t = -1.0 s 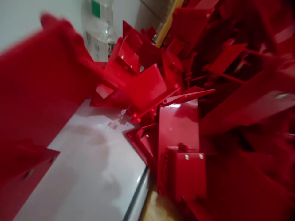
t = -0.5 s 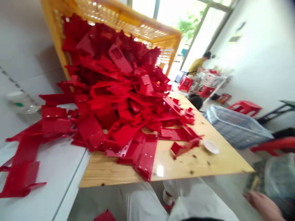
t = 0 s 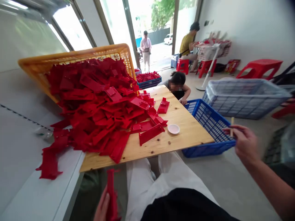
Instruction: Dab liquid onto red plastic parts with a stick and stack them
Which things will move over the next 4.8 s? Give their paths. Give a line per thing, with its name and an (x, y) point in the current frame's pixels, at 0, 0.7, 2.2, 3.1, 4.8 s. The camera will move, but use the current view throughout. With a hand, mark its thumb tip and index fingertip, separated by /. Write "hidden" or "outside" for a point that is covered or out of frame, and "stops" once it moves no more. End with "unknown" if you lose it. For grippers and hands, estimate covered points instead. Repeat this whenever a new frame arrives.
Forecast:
thin wooden stick: (232, 127) (193, 119) (189, 121) (181, 111) (170, 105)
red plastic plate part: hidden (154, 134) (150, 125) (152, 123) (151, 120)
right hand: (229, 125)/(228, 127) (193, 119)/(189, 119) (187, 120)/(187, 122) (180, 109)/(179, 111) (166, 109)/(163, 108)

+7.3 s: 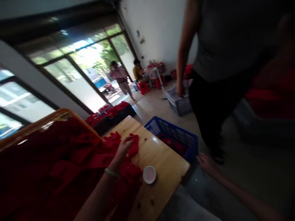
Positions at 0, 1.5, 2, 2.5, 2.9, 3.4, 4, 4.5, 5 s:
thin wooden stick: hidden hidden (199, 141) (154, 170) (152, 168) (152, 167) (147, 168) (129, 195) (127, 205)
red plastic plate with raised bracket: (134, 145) (134, 145) (130, 140) (118, 195) (118, 212) (121, 209) (125, 210) (133, 216) (133, 217)
left hand: (138, 141)/(135, 139) (130, 144)/(129, 144) (131, 134)/(131, 133) (103, 188)/(119, 177) (96, 207)/(117, 195) (98, 206)/(119, 193) (98, 205)/(123, 200) (106, 210)/(128, 204) (101, 211)/(130, 208)

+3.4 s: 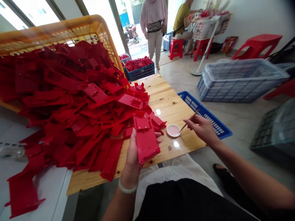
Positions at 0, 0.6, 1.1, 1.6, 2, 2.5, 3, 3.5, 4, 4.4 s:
thin wooden stick: (189, 122) (209, 117) (189, 130) (193, 136) (190, 143) (229, 121) (234, 121) (194, 127) (190, 125) (195, 126)
red plastic plate with raised bracket: (146, 139) (152, 140) (157, 146) (159, 147) (159, 146) (162, 112) (167, 102) stops
long red plastic plate part: (144, 143) (144, 143) (144, 143) (144, 143) (144, 143) (144, 143) (144, 143) (151, 136) (139, 141) (143, 134)
left hand: (135, 128)/(153, 128) (138, 127)/(163, 133) (142, 133)/(166, 137) (141, 132)/(168, 140) (142, 129)/(166, 138) (157, 103)/(164, 104) (167, 92)/(165, 93) (149, 139)/(147, 138) (139, 138)/(141, 130) (143, 138)/(141, 128)
right hand: (184, 120)/(188, 124) (195, 116)/(197, 118) (176, 129)/(175, 129) (176, 136)/(175, 133) (172, 141)/(169, 141) (223, 118)/(229, 118) (229, 117)/(230, 118) (187, 126)/(188, 128) (184, 124)/(184, 126) (188, 126)/(190, 127)

